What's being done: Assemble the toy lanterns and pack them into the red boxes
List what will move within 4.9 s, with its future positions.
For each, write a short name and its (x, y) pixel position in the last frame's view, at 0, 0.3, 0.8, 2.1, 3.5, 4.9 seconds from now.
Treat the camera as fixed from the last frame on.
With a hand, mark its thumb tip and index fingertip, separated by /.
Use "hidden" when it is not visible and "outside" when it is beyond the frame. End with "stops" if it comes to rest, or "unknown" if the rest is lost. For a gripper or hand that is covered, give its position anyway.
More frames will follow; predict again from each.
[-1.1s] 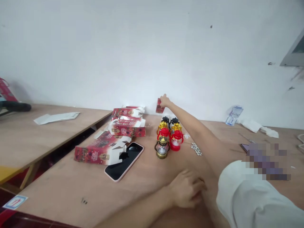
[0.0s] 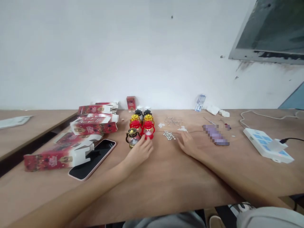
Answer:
bronze toy lantern: (133, 138) (131, 137) (153, 149) (153, 153) (157, 158) (158, 158)
left hand: (148, 148)/(151, 147) (146, 147)/(151, 148) (159, 153)/(158, 139) (160, 158)/(156, 154) (162, 161)/(162, 149) (164, 164)/(162, 152)
right hand: (177, 137)/(174, 133) (177, 138)/(175, 137) (174, 138)/(175, 136) (177, 135)/(176, 139) (164, 157)/(162, 158) (171, 148)/(168, 147)

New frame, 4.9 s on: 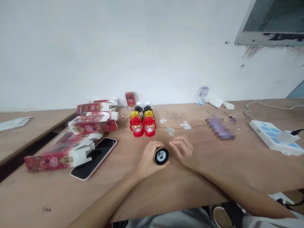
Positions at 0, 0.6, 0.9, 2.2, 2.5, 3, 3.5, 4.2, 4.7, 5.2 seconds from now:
bronze toy lantern: (160, 156) (160, 156) (160, 156) (160, 156) (160, 156) (161, 156) (161, 156) (156, 150) (154, 147) (156, 149)
left hand: (167, 161)/(165, 149) (167, 161)/(165, 150) (167, 161)/(165, 149) (167, 161)/(165, 149) (167, 160)/(164, 149) (164, 159)/(165, 150) (164, 159)/(165, 150) (164, 154)/(158, 144) (162, 152)/(152, 139) (163, 154)/(156, 142)
right hand: (173, 145)/(170, 144) (169, 152)/(168, 152) (173, 138)/(172, 138) (171, 140)/(173, 141) (166, 154)/(167, 155) (167, 155)/(167, 157) (167, 158)/(165, 159) (176, 137)/(173, 131) (185, 131)/(184, 131) (179, 131)/(178, 130)

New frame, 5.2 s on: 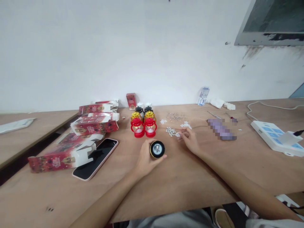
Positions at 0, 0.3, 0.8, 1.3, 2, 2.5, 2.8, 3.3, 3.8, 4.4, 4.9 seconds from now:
bronze toy lantern: (157, 149) (157, 150) (159, 152) (160, 155) stops
small white battery cover: (178, 135) (172, 138) (168, 152) (165, 154) (164, 155) (165, 154) (165, 154) (165, 155) (164, 156) (164, 157) hidden
left hand: (164, 155)/(157, 142) (165, 155)/(158, 143) (166, 158)/(161, 146) (168, 160)/(164, 149) (168, 160)/(165, 149) (167, 160)/(165, 150) (166, 158)/(164, 149) (166, 159)/(164, 149) (166, 159)/(165, 150) stops
right hand: (180, 132)/(179, 131) (173, 139)/(173, 137) (170, 156)/(174, 161) (166, 159)/(165, 155) (167, 159)/(164, 157) (168, 157)/(167, 158) (168, 158)/(167, 160) (167, 159)/(167, 160) (166, 158)/(167, 155) (163, 166)/(165, 157) (163, 166)/(165, 157)

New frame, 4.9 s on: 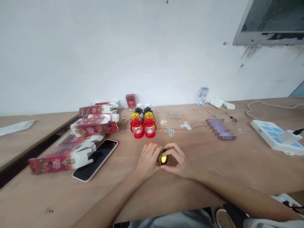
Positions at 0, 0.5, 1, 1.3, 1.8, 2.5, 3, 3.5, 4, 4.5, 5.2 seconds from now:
left hand: (167, 160)/(163, 152) (169, 165)/(165, 153) (169, 166)/(165, 154) (169, 166)/(165, 154) (167, 159)/(161, 148) (164, 156)/(160, 148) (164, 157)/(162, 149) (164, 158)/(162, 149) (164, 158)/(161, 149) (163, 158)/(160, 148) (163, 157)/(159, 146)
right hand: (163, 167)/(164, 158) (169, 126)/(168, 128) (162, 124)/(163, 123) (161, 123)/(162, 121) (172, 140)/(170, 143) (166, 152)/(166, 154) (165, 154)/(165, 156) (168, 144)/(170, 145) (181, 120)/(181, 121) (182, 117)/(183, 118) (184, 113)/(184, 112)

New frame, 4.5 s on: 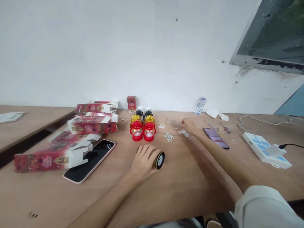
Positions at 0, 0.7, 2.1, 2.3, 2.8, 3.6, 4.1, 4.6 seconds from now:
bronze toy lantern: (156, 159) (156, 158) (157, 158) (156, 157) (155, 153) (150, 145) (154, 145) (151, 147)
thin metal hanging loop: hidden hidden hidden hidden hidden (180, 127) (170, 148) (166, 156)
left hand: (163, 162)/(161, 152) (163, 162)/(159, 150) (163, 162)/(160, 150) (162, 159)/(158, 148) (160, 157)/(156, 146) (156, 148)/(150, 141) (146, 140)/(148, 142) (143, 139)/(146, 141)
right hand: (181, 124)/(182, 124) (183, 120)/(183, 119) (185, 117)/(185, 118) (184, 117)/(184, 117) (183, 115)/(183, 116) (179, 121)/(180, 125) (174, 153)/(173, 152) (171, 158)/(168, 158)

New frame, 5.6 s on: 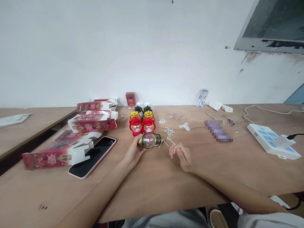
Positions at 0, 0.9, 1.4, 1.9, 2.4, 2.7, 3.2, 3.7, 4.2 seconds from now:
bronze toy lantern: (151, 141) (155, 144) (155, 146) (155, 144) (157, 143) (159, 143) (161, 145) (160, 139) (162, 147)
thin metal hanging loop: (169, 143) (170, 145) (171, 150) (170, 149) (172, 145) (173, 143) (175, 140) (177, 136) (166, 148)
left hand: (142, 135)/(144, 137) (145, 136)/(149, 137) (147, 137)/(149, 138) (146, 136)/(149, 138) (149, 140)/(149, 138) (152, 142)/(151, 138) (155, 148)/(153, 139) (157, 148)/(153, 138) (162, 156)/(159, 147)
right hand: (178, 148)/(174, 155) (174, 141)/(178, 149) (171, 142)/(175, 150) (171, 142)/(175, 149) (170, 139)/(175, 144) (172, 137)/(176, 142) (173, 136)/(176, 141) (180, 133)/(179, 138) (165, 155)/(167, 156)

